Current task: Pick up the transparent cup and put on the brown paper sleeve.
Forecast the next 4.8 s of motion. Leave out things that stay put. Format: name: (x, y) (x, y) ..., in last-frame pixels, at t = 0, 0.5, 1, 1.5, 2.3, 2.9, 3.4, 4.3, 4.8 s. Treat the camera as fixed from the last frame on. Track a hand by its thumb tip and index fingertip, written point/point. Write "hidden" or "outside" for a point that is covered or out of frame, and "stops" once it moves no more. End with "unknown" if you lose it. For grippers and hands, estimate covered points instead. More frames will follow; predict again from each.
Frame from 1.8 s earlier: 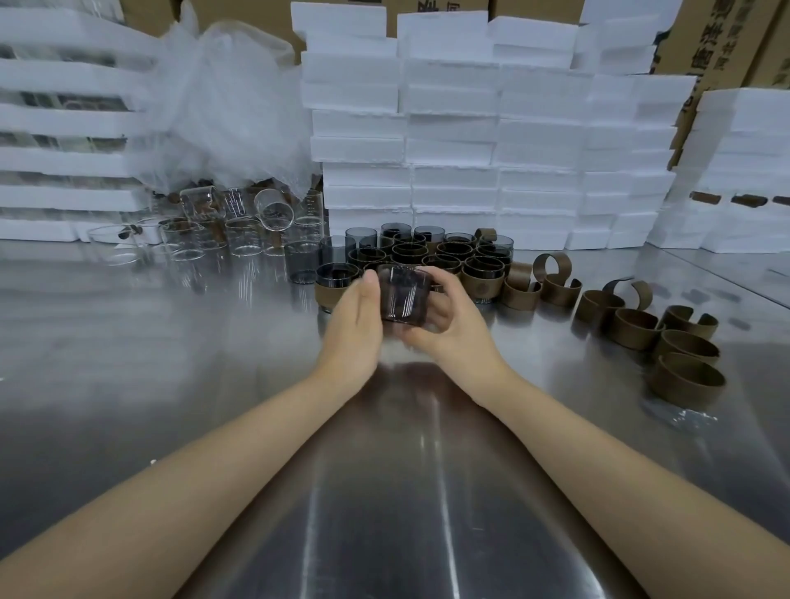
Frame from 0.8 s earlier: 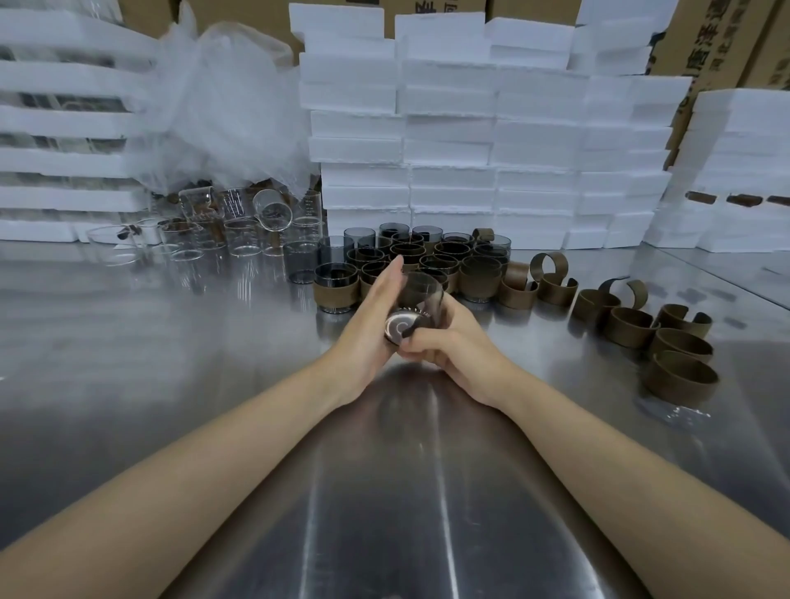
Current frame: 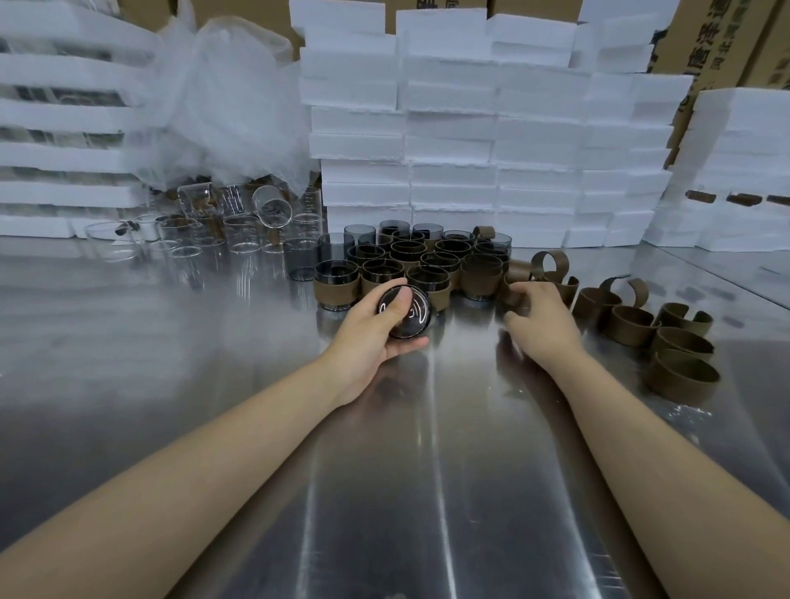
smoky transparent glass cup: (405, 310) (415, 318) (410, 317) (416, 314) (419, 311) (420, 313) (426, 310) (430, 303) (435, 305)
brown paper sleeve: (515, 285) (516, 292) (478, 254) (449, 281) (425, 289) (425, 300) (430, 306) (431, 313) (436, 296)
brown paper sleeve: hidden hidden (488, 308) (521, 309) stops
left hand: (409, 293)/(414, 281) (415, 306)/(417, 278) (410, 309)/(410, 282) (425, 325)/(414, 280) (421, 310)/(423, 281) (417, 321)/(423, 281) (419, 325)/(431, 285) (408, 284)/(429, 287) (426, 331)/(418, 278)
right hand: (510, 312)/(509, 284) (510, 278)/(506, 288) (487, 266)/(491, 264) (431, 297)/(458, 318) (437, 286)/(442, 279) (439, 295)/(444, 297) (441, 294)/(439, 293) (451, 269)/(423, 269) (450, 273)/(434, 255)

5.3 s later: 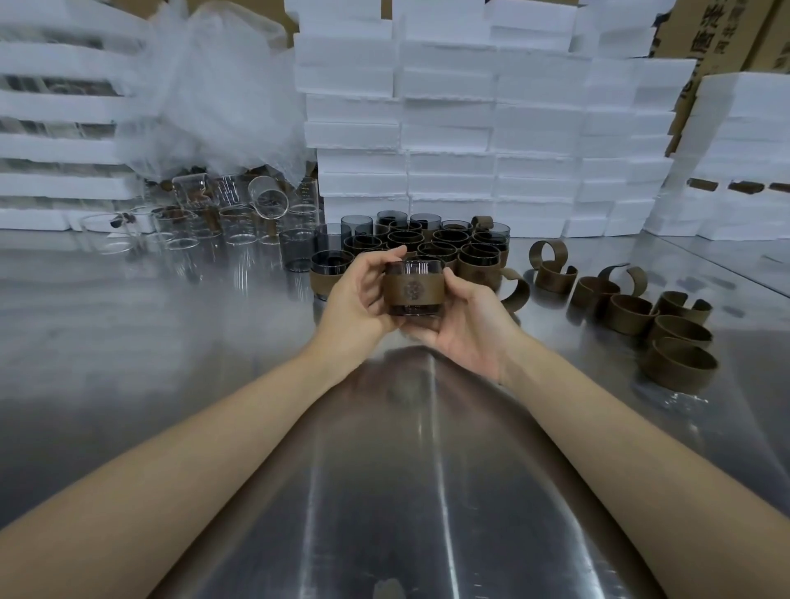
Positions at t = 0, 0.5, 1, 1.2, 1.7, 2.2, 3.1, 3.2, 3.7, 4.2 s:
smoky transparent glass cup: (413, 288) (413, 291) (415, 297) (411, 294) (411, 290) (414, 294) (407, 295) (406, 296) (403, 304) (376, 271)
brown paper sleeve: (413, 289) (412, 294) (415, 297) (411, 294) (410, 291) (413, 296) (407, 297) (406, 297) (403, 305) (361, 279)
left hand: (408, 325)/(402, 264) (395, 322)/(408, 264) (402, 329)/(410, 273) (400, 327)/(406, 272) (404, 325)/(401, 269) (406, 327)/(409, 273) (407, 331)/(398, 277) (408, 331)/(398, 278) (391, 332)/(403, 283) (314, 289)/(323, 244)
right hand: (441, 273)/(405, 278) (441, 316)/(424, 252) (441, 320)/(420, 275) (436, 321)/(420, 267) (414, 322)/(434, 268) (413, 327)/(444, 284) (409, 329)/(416, 273) (425, 328)/(416, 272) (418, 318)/(412, 276) (429, 309)/(405, 286)

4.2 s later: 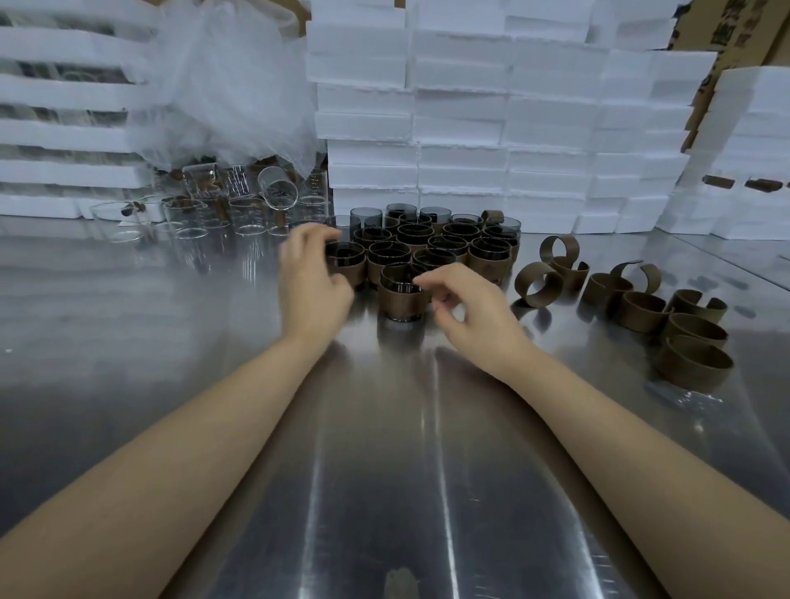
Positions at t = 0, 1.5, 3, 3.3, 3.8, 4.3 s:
smoky transparent glass cup: hidden (416, 249) (427, 295) (424, 299) (416, 305) (426, 291)
left hand: (325, 280)/(335, 235) (416, 280)/(420, 268) (408, 271)/(420, 291) (413, 271)/(417, 288) (439, 302)/(420, 276) (445, 318)/(429, 271)
right hand: (440, 302)/(416, 279) (427, 307)/(443, 233) (411, 319)/(416, 259) (411, 318)/(409, 264) (423, 321)/(396, 262) (412, 323)/(414, 260)

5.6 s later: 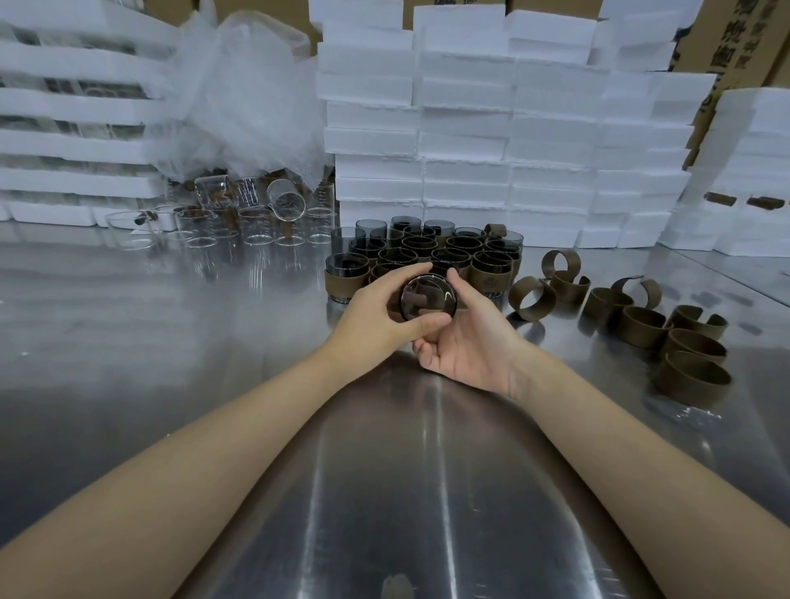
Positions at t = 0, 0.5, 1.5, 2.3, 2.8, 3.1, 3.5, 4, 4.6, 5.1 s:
smoky transparent glass cup: (427, 301) (426, 305) (417, 306) (419, 299) (445, 299) (409, 314) (419, 311) (438, 288) (460, 321) (418, 272)
left hand: (444, 318)/(433, 262) (406, 257)/(434, 275) (415, 257)/(434, 285) (397, 259)/(425, 266) (452, 294)/(439, 240) (379, 251)/(418, 267) (383, 260)/(435, 290) (447, 286)/(456, 287) (482, 338)/(463, 307) (401, 253)/(442, 291)
right hand: (442, 267)/(398, 304) (432, 280)/(396, 318) (428, 273)/(379, 314) (412, 293)/(392, 304) (422, 325)/(441, 304) (388, 347)/(417, 308) (397, 343)/(421, 256) (449, 310)/(431, 277) (495, 264)/(441, 290) (430, 267)/(411, 252)

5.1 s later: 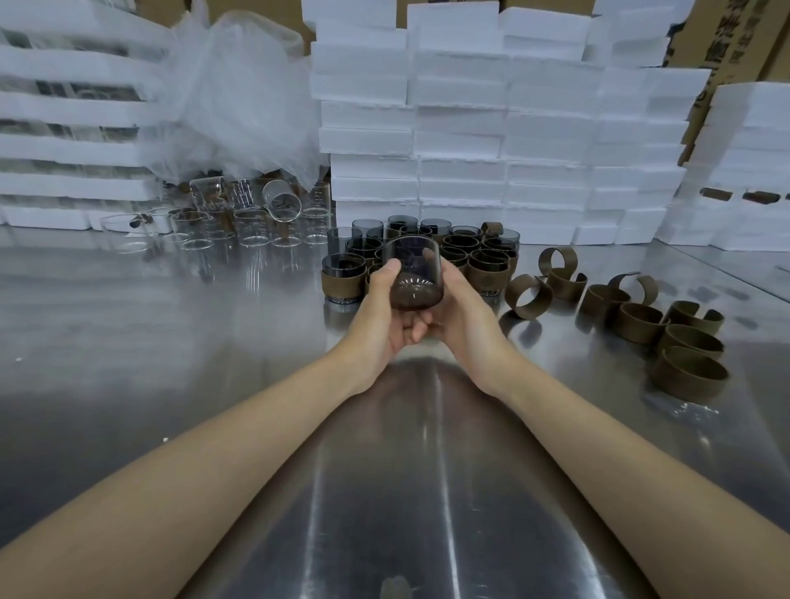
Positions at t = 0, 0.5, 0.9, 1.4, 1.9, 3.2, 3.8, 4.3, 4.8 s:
smoky transparent glass cup: (413, 272) (420, 293) (425, 309) (426, 301) (424, 283) (429, 308) (429, 303) (430, 302) (430, 293)
brown paper sleeve: (528, 296) (528, 296) (528, 296) (528, 296) (528, 296) (442, 269) (434, 280) (431, 292) (432, 290)
left hand: (396, 253)/(438, 290) (458, 311)/(463, 260) (410, 257)/(407, 245) (406, 257)/(431, 270) (435, 285)/(424, 256) (418, 284)/(436, 275) (425, 295)/(439, 274) (416, 310)/(437, 278) (415, 296)/(432, 267)
right hand: (426, 266)/(407, 251) (423, 297)/(424, 306) (421, 330)/(432, 302) (416, 348)/(415, 302) (447, 314)/(435, 282) (440, 285)/(437, 274) (452, 281)/(434, 271) (453, 286)/(428, 275) (446, 267)/(437, 277)

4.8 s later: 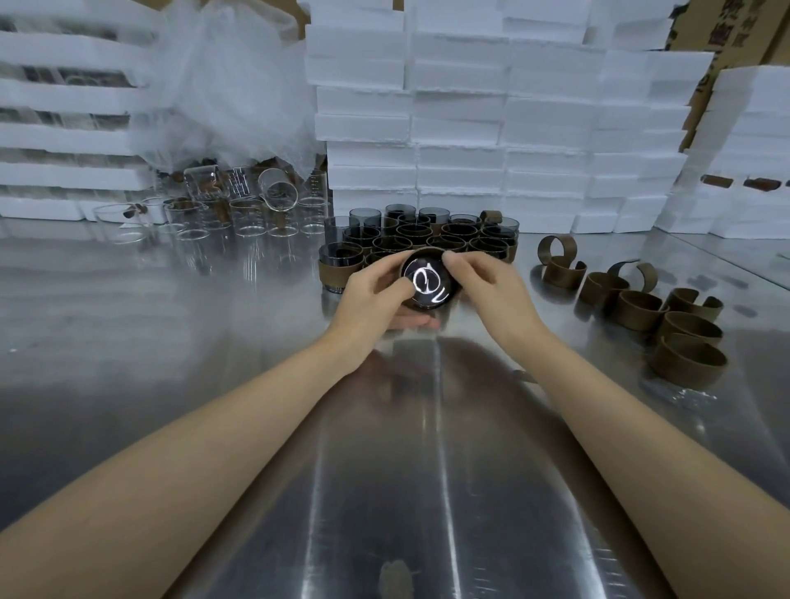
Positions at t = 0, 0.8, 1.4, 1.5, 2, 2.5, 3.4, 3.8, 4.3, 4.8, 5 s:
smoky transparent glass cup: (428, 280) (440, 278) (443, 277) (444, 278) (424, 277) (427, 279) (423, 271) (423, 274) (450, 269) (473, 287) (473, 282)
brown paper sleeve: (431, 274) (440, 288) (443, 272) (442, 263) (424, 278) (427, 279) (423, 272) (423, 274) (450, 270) (473, 292) (472, 288)
left hand: (414, 284)/(431, 254) (424, 260)/(436, 283) (442, 289)/(436, 263) (446, 311)/(428, 252) (413, 311)/(396, 264) (423, 315)/(402, 268) (423, 308)/(397, 251) (414, 306)/(410, 247) (414, 298)/(405, 242) (341, 281)/(372, 264) (303, 280)/(300, 260)
right hand: (445, 254)/(436, 265) (466, 243)/(432, 254) (462, 247)/(446, 232) (459, 250)/(444, 236) (450, 257)/(416, 255) (457, 258)/(418, 263) (487, 257)/(418, 264) (412, 281)/(404, 271) (425, 275)/(447, 254) (451, 292)/(487, 268) (475, 291)/(502, 260)

